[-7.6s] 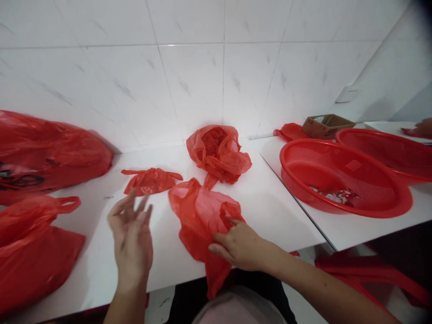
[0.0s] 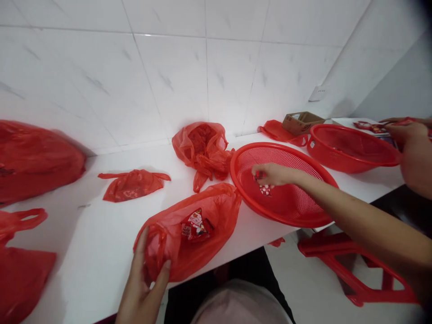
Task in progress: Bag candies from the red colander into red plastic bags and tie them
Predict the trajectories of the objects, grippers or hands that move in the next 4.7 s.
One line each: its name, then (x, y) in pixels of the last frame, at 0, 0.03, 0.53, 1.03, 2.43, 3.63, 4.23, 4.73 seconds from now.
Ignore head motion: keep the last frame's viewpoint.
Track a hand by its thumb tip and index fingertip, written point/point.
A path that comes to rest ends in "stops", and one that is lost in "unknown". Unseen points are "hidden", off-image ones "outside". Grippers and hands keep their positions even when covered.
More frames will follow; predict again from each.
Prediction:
red plastic bag: (189, 232) (189, 233) (186, 233) (185, 242) (177, 216) (180, 230) (190, 229) (182, 229)
red candy packet with white dots: (263, 183) (263, 183) (192, 225) (192, 225) hidden hidden hidden hidden
left hand: (169, 252)/(145, 226) (170, 252)/(145, 226) (160, 253)/(139, 225) (135, 251)/(129, 248) outside/(21, 187) (183, 198)/(192, 203) (172, 208)/(183, 196) (144, 226)/(154, 224)

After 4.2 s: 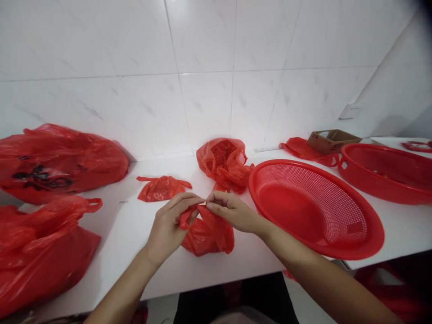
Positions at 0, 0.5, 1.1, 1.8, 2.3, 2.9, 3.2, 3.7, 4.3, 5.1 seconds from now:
red plastic bag: (208, 232) (199, 233) (204, 232) (206, 233) (197, 231) (194, 231) (158, 199) (149, 199) stops
red plastic colander: (390, 173) (390, 173) (390, 173) (390, 173) (390, 173) (390, 173) (390, 173) (390, 173) (390, 173) (422, 178)
left hand: (195, 210)/(205, 201) (170, 224)/(177, 224) (186, 214)/(190, 219) (183, 219)/(185, 221) (163, 226)/(165, 229) (191, 213)/(192, 220) (159, 187)/(158, 188) (213, 224)/(217, 217) stops
right hand: (206, 205)/(207, 212) (224, 197)/(224, 204) (218, 212)/(219, 211) (226, 202)/(230, 212) (232, 198)/(234, 208) (235, 198)/(235, 208) (232, 200)/(234, 208) (239, 232)/(234, 230) (315, 197)/(308, 189) (376, 181)/(381, 178)

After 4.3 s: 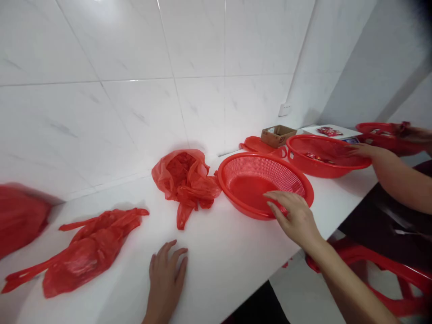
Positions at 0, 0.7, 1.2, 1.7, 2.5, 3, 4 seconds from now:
red plastic colander: (327, 155) (338, 160) (265, 148) (207, 218) (289, 177) stops
red plastic bag: hidden hidden hidden hidden (207, 185) (211, 173) (254, 198)
right hand: (274, 200)/(267, 192) (313, 167)/(316, 164) (280, 176)/(275, 171) (254, 253)/(247, 264) (222, 203)/(218, 191) (225, 178)/(220, 179) (258, 206)/(256, 201)

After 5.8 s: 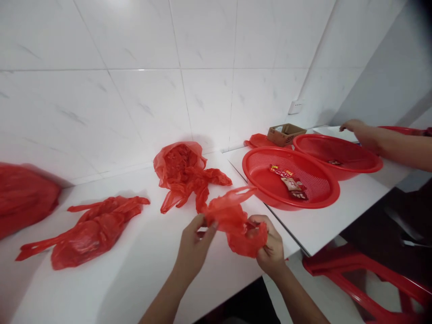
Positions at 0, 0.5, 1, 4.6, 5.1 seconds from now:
red plastic bag: (236, 223) (204, 241) (218, 244) (215, 273) (209, 275)
tan snack packet: (291, 184) (291, 184) (291, 184) (280, 203) (224, 246)
left hand: (215, 224)/(216, 218) (157, 259)/(141, 244) (186, 256)/(189, 252) (178, 281)/(172, 245) (183, 276)/(174, 240)
right hand: (253, 234)/(247, 241) (262, 228)/(254, 235) (266, 222)/(256, 228) (277, 207)/(279, 199) (223, 272)/(219, 248)

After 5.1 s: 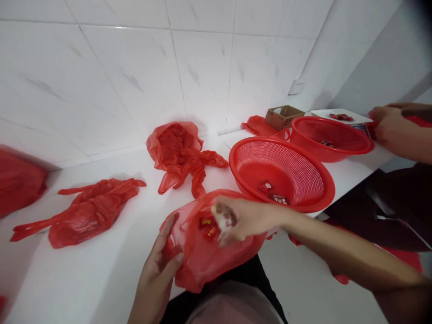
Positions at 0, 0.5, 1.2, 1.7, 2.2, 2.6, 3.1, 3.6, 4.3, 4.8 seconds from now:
red plastic colander: (281, 174) (281, 174) (281, 174) (281, 174) (281, 174) (281, 174) (280, 178) (283, 165) stops
red plastic bag: (209, 245) (212, 242) (214, 243) (217, 239) (216, 242) (214, 242) (217, 244) (212, 252) (193, 245) (191, 249)
tan snack packet: (223, 219) (209, 235) (209, 235) (209, 235) (209, 235) (209, 235) (209, 235) (209, 235) hidden hidden
red candy with round white label: (267, 186) (267, 186) (273, 188) (223, 233) (223, 233) hidden hidden hidden hidden hidden
dark red candy packet with white label: (279, 199) (279, 199) (279, 199) (281, 197) (282, 195) (229, 234) (229, 234) (229, 234) hidden hidden
left hand: (185, 246)/(173, 217) (181, 247)/(170, 218) (180, 250)/(171, 222) (186, 248)/(176, 218) (185, 250)/(174, 220) (185, 249)/(175, 220) (186, 240)/(176, 217) (178, 272)/(172, 261) (69, 203)/(85, 202) (138, 222)/(138, 171)
right hand: (223, 241)/(219, 221) (219, 206)/(214, 202) (274, 190)/(267, 186) (246, 194)/(242, 180) (279, 195)/(280, 193) (236, 202)/(231, 188) (266, 217)/(258, 206) (245, 241)/(240, 235) (291, 149)/(295, 141) (231, 164)/(222, 146)

